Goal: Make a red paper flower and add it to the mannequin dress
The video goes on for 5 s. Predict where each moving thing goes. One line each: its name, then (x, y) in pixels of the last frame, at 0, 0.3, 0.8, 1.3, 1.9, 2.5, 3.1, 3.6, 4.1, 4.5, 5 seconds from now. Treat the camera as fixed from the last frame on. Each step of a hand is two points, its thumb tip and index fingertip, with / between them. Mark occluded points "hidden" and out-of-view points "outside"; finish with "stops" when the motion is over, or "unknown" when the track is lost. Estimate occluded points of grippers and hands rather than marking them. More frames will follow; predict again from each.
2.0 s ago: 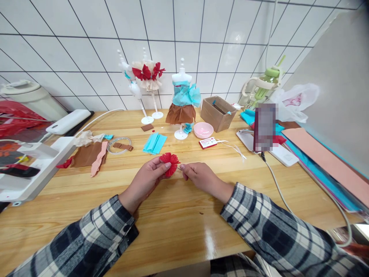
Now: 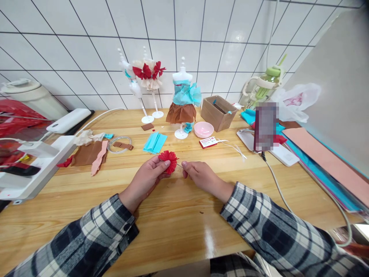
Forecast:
metal tweezers: (181, 166) (181, 167) (181, 167) (181, 168) (182, 166) (182, 166) (181, 166) (184, 162) (191, 161) stops
right hand: (182, 162)/(185, 179) (182, 163)/(184, 180) (180, 165)/(184, 180) (181, 164)/(185, 181) (181, 164)/(185, 179) (182, 164)/(186, 179) (181, 164)/(187, 179) (187, 158)/(188, 175) (180, 168)/(181, 169) stops

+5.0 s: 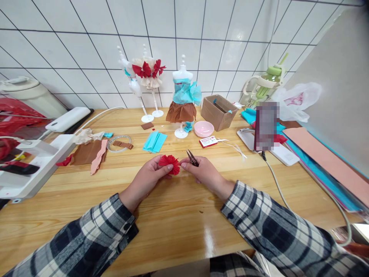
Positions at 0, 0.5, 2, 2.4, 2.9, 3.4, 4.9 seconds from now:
red paper flower: (170, 164) (170, 164) (172, 166) (173, 167) (174, 161) (178, 170) (167, 160)
metal tweezers: (193, 158) (193, 158) (196, 157) (198, 157) (193, 157) (189, 163) (182, 165)
left hand: (174, 167)/(173, 162) (175, 167)/(172, 163) (175, 168)/(177, 164) (176, 170)/(177, 166) (176, 169)/(176, 160) (177, 169)/(177, 161) (171, 164)/(168, 155)
right hand: (182, 165)/(181, 166) (183, 164)/(181, 165) (183, 162)/(183, 162) (183, 162)/(184, 163) (184, 160)/(183, 156) (183, 170)/(183, 153) (186, 158)/(184, 173)

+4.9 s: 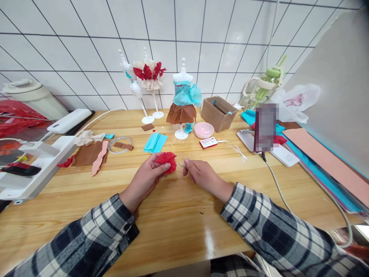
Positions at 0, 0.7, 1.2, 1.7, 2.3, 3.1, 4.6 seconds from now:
right hand: (186, 159)/(185, 174) (182, 165)/(185, 178) (181, 167)/(186, 179) (182, 165)/(186, 179) (182, 166)/(186, 180) (183, 165)/(187, 180) (180, 168)/(185, 179)

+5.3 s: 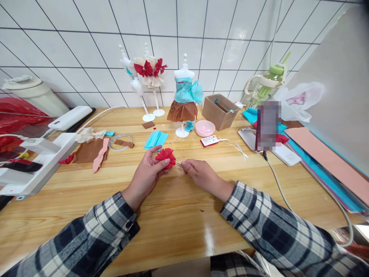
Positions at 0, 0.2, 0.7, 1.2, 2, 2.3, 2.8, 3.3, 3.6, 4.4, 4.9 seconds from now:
metal tweezers: (180, 165) (180, 165) (180, 165) (180, 165) (180, 166) (180, 166) (180, 166) (180, 166) (180, 166) (190, 161) (189, 163)
right hand: (181, 163)/(185, 174) (181, 164)/(185, 175) (179, 165)/(184, 175) (180, 164)/(185, 175) (180, 164)/(185, 175) (180, 163)/(186, 175) (181, 163)/(187, 175) (180, 164)/(186, 175) (180, 164)/(186, 175) (181, 164)/(180, 165) (180, 169)/(179, 168)

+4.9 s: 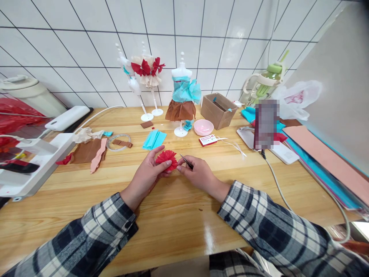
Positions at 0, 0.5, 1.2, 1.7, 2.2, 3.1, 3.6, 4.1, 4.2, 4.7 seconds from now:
red paper flower: (167, 161) (166, 160) (169, 164) (174, 173) (173, 170) (173, 168) (168, 164) (170, 166) (168, 163) (167, 161)
left hand: (173, 162)/(166, 147) (172, 161)/(165, 146) (176, 167)/(171, 150) (178, 173)/(177, 158) (178, 172)/(177, 157) (177, 171)/(174, 154) (173, 165)/(170, 151) (175, 168)/(171, 152) (173, 164)/(168, 150) (171, 162)/(166, 148)
right hand: (179, 168)/(177, 167) (179, 166)/(181, 170) (179, 169)/(180, 154) (181, 172)/(178, 157) (180, 171)/(178, 157) (181, 170)/(179, 155) (180, 169)/(179, 155) (182, 163)/(182, 153) (185, 157)/(182, 157) (182, 161)/(183, 173)

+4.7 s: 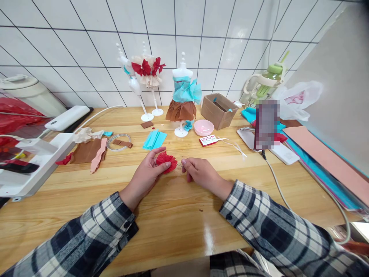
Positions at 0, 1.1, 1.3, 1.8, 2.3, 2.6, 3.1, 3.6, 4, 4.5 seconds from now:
red paper flower: (167, 162) (167, 162) (167, 163) (169, 165) (169, 164) (169, 165) (168, 165) (165, 162) (171, 167) (171, 170)
left hand: (172, 162)/(166, 148) (172, 163)/(167, 149) (173, 165)/(168, 149) (174, 168)/(171, 150) (173, 167)/(169, 148) (173, 167)/(169, 148) (173, 166)/(169, 148) (170, 163)/(163, 146) (176, 169)/(172, 152) (177, 170)/(175, 161)
right hand: (182, 161)/(183, 173) (183, 160)/(185, 174) (183, 161)/(185, 175) (180, 164)/(185, 178) (181, 163)/(186, 178) (180, 164)/(185, 178) (180, 164)/(186, 178) (179, 164)/(183, 171) (179, 170)/(181, 172) (180, 169)/(182, 169)

